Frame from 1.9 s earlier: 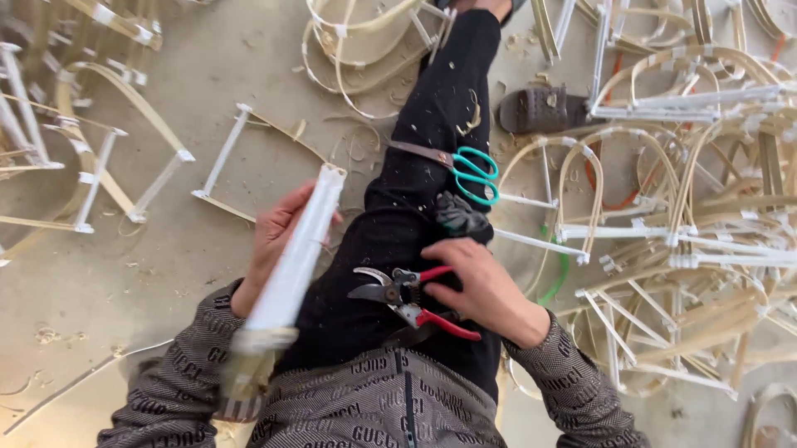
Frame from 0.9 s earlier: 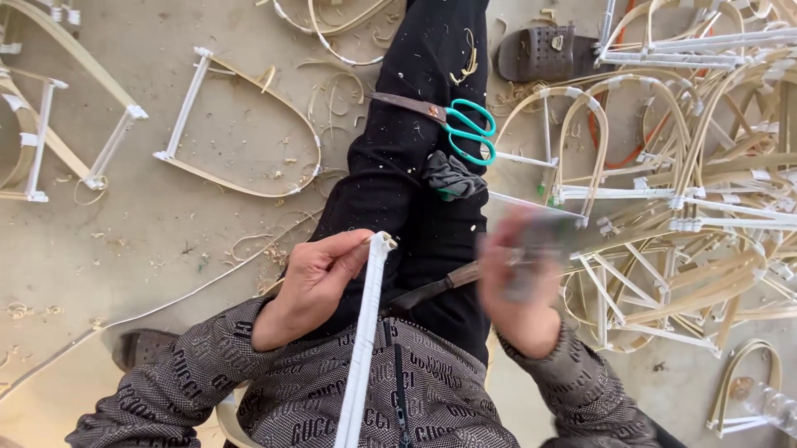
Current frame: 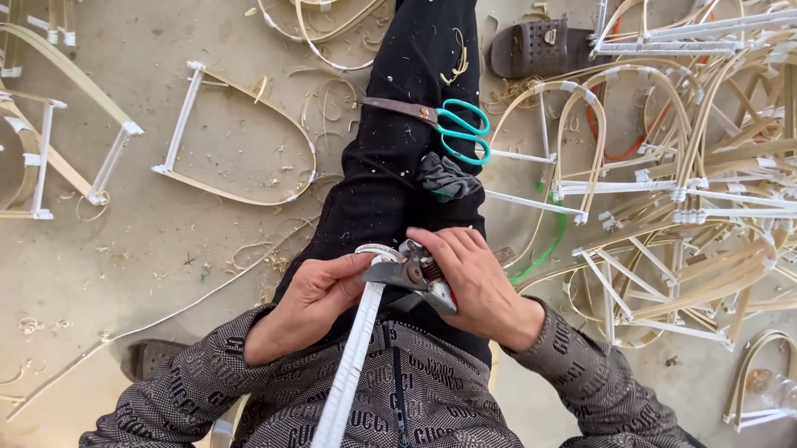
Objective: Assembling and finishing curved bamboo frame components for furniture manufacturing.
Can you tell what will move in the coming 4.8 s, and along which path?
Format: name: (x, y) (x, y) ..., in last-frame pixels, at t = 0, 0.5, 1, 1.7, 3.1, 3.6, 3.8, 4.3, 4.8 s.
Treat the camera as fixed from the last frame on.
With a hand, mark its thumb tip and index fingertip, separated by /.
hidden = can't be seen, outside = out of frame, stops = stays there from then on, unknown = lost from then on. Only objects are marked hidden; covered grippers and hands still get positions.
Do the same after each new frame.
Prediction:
red-handled pruning shears: (417, 271) (435, 195) (462, 183) (567, 212) (329, 232) stops
U-shaped bamboo frame with white crossbar: (342, 367) (309, 353) (372, 264) (349, 359) (717, 159) (748, 268) stops
U-shaped bamboo frame with white crossbar: (237, 137) (237, 137) (237, 137) (237, 137) (237, 137) (188, 125) (229, 229) (314, 211) (319, 196)
left hand: (366, 277)/(387, 259) (343, 256)/(364, 237) (297, 321)/(319, 249) (367, 230)/(385, 207) (209, 188)/(184, 186) (224, 172)/(210, 144) (283, 199)/(280, 150) (321, 207)/(333, 173) (342, 192)/(358, 186)
right hand: (431, 292)/(416, 229) (439, 215)/(448, 196) (405, 205)/(409, 188) (518, 189)/(538, 160) (783, 209)/(775, 198) (471, 200)/(460, 175) (415, 222)/(403, 197) (444, 181)/(446, 150) (452, 171)/(464, 166)

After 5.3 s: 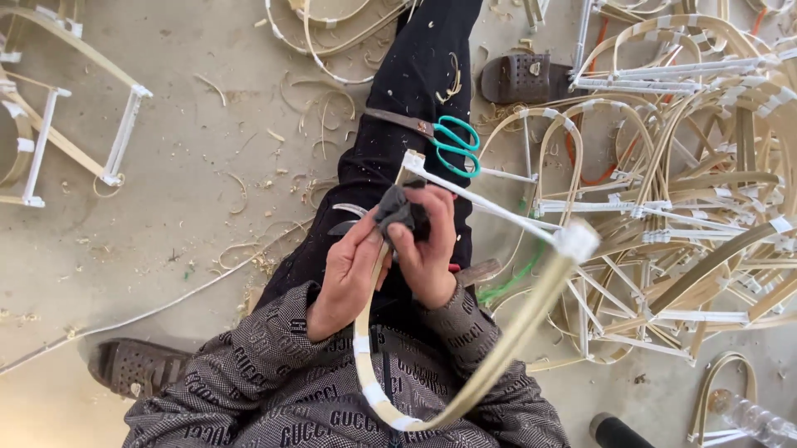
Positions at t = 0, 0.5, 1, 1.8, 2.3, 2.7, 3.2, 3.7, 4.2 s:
U-shaped bamboo frame with white crossbar: (448, 305) (476, 337) (481, 335) (485, 333) (468, 325) (478, 340) (481, 325) (388, 154) (463, 208)
dark gray cloth: (401, 214) (397, 291) (430, 223) (410, 280) (381, 342) (415, 263) (431, 247) (514, 213) (378, 242)
left hand: (376, 234)/(392, 209) (373, 238)/(427, 233) (393, 246)/(423, 234) (389, 237)/(431, 228) (371, 235)/(424, 226) (381, 240)/(427, 220) (413, 271)/(426, 233) (289, 192)/(285, 148) (308, 325)/(333, 285)
right hand: (397, 216)/(413, 195) (383, 310)/(397, 298) (427, 244)/(441, 240) (402, 281)/(414, 278) (374, 359)/(385, 341) (401, 266)/(417, 257) (422, 249)/(440, 250) (555, 206)/(543, 182) (381, 226)/(390, 187)

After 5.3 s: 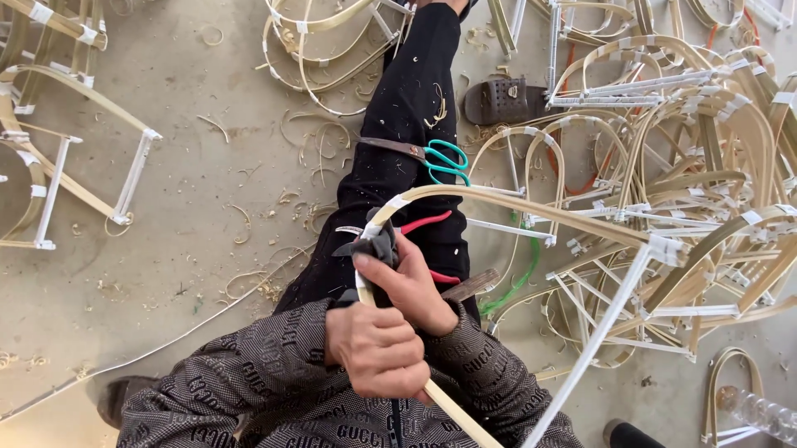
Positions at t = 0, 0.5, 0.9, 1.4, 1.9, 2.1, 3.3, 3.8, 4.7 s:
U-shaped bamboo frame with white crossbar: (511, 305) (508, 305) (501, 305) (487, 261) (431, 282) (448, 287) (478, 234) (467, 213) (455, 222)
dark gray cloth: (376, 246) (378, 242) (394, 261) (391, 235) (382, 259) (376, 260) (416, 233) (410, 216) (419, 228)
left hand: (428, 401)/(416, 359) (439, 395)/(423, 358) (421, 396)/(409, 355) (397, 330)/(393, 309) (300, 169)/(330, 214) (335, 174)/(353, 219) (363, 295)/(368, 280) (389, 308)/(387, 289) (389, 260)/(403, 246)
right hand: (360, 261)/(358, 245) (361, 258)/(354, 240) (406, 233)/(374, 224) (381, 231)/(378, 242) (379, 262)/(361, 245) (363, 292)/(355, 276) (392, 231)/(400, 215) (386, 215)/(381, 216) (391, 240)/(402, 224)

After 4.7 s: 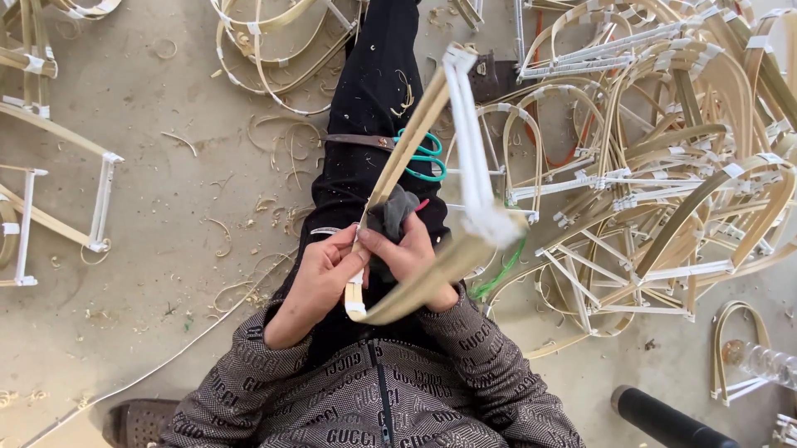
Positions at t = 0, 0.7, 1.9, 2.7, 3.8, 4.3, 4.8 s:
U-shaped bamboo frame with white crossbar: (430, 205) (463, 210) (469, 211) (465, 212) (462, 224) (463, 228) (425, 222)
dark gray cloth: (394, 215) (435, 209) (377, 202) (363, 195) (373, 226) (415, 192) (426, 161)
left hand: (366, 252)/(379, 236) (366, 261)/(372, 229) (372, 271)/(377, 240) (367, 272)/(370, 238) (369, 277)/(379, 261) (375, 290)/(386, 257) (375, 292)/(394, 267)
right hand: (366, 232)/(376, 213) (441, 201)/(449, 180) (377, 216)/(383, 197) (375, 203)/(387, 178) (379, 231)/(389, 223) (421, 180)/(425, 171) (392, 202)/(396, 185)

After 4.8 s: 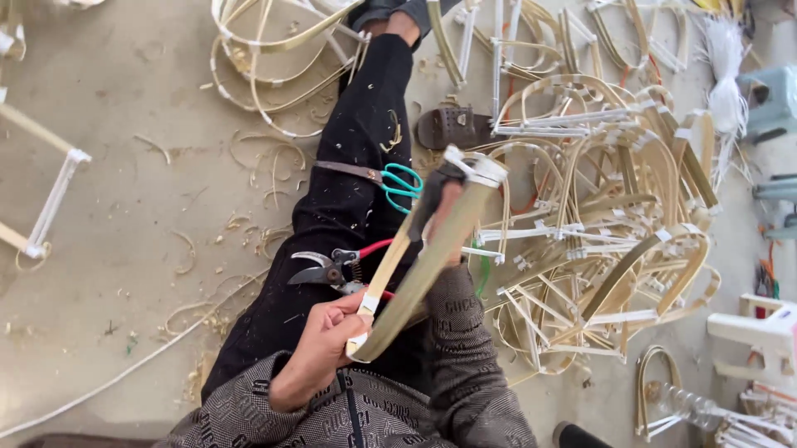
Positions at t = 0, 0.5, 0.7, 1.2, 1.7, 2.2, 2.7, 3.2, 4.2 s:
red-handled pruning shears: (342, 270) (342, 270) (342, 270) (342, 270) (342, 270) (342, 270) (342, 270) (358, 271) (418, 277)
U-shaped bamboo frame with white crossbar: (423, 255) (398, 251) (391, 245) (379, 239) (363, 231) (258, 334) (278, 351) (245, 347) (329, 371)
dark gray cloth: (433, 199) (442, 198) (391, 216) (408, 215) (393, 222) (354, 258) (444, 190) (305, 170) (305, 170)
left hand: (368, 317)/(388, 294) (361, 310)/(376, 288) (358, 305)/(372, 284) (351, 313)/(363, 296) (344, 307)/(345, 312) (334, 284)/(342, 230) (321, 251)/(337, 228) (280, 248)/(292, 212) (342, 273)/(358, 254)
right hand: (395, 232)/(399, 217) (423, 200)/(425, 194) (394, 217)/(395, 207) (393, 217)/(394, 213) (387, 220)/(387, 217) (356, 255)/(359, 236) (432, 193)/(442, 169) (374, 305)/(360, 242) (420, 292)/(425, 243)

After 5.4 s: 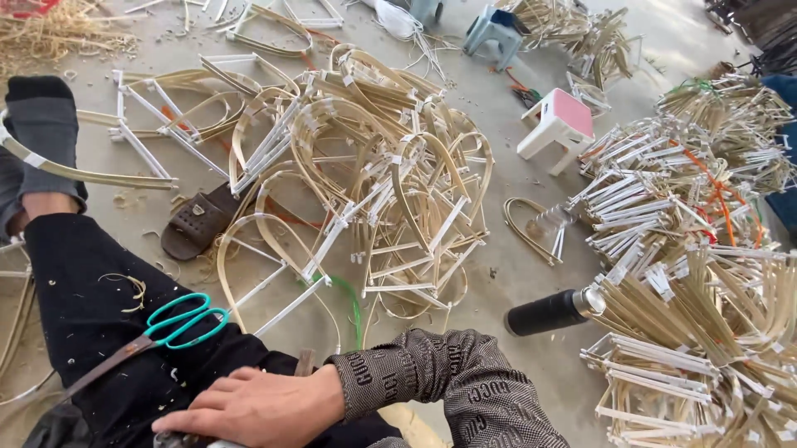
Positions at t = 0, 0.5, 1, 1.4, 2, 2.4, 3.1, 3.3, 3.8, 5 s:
red-handled pruning shears: (187, 441) outside (177, 391) (166, 382) (222, 371) (188, 421) (238, 424) (236, 430) (195, 429) outside
U-shaped bamboo frame with white crossbar: hidden hidden hidden (149, 429) outside outside outside outside outside outside
right hand: (225, 444)/(166, 423) outside/(157, 424) (177, 442)/(155, 416) (148, 444)/(164, 420) (223, 411)/(203, 378) (246, 383)/(202, 343) (276, 424)/(197, 398) (267, 431)/(188, 406) outside/(171, 399) outside

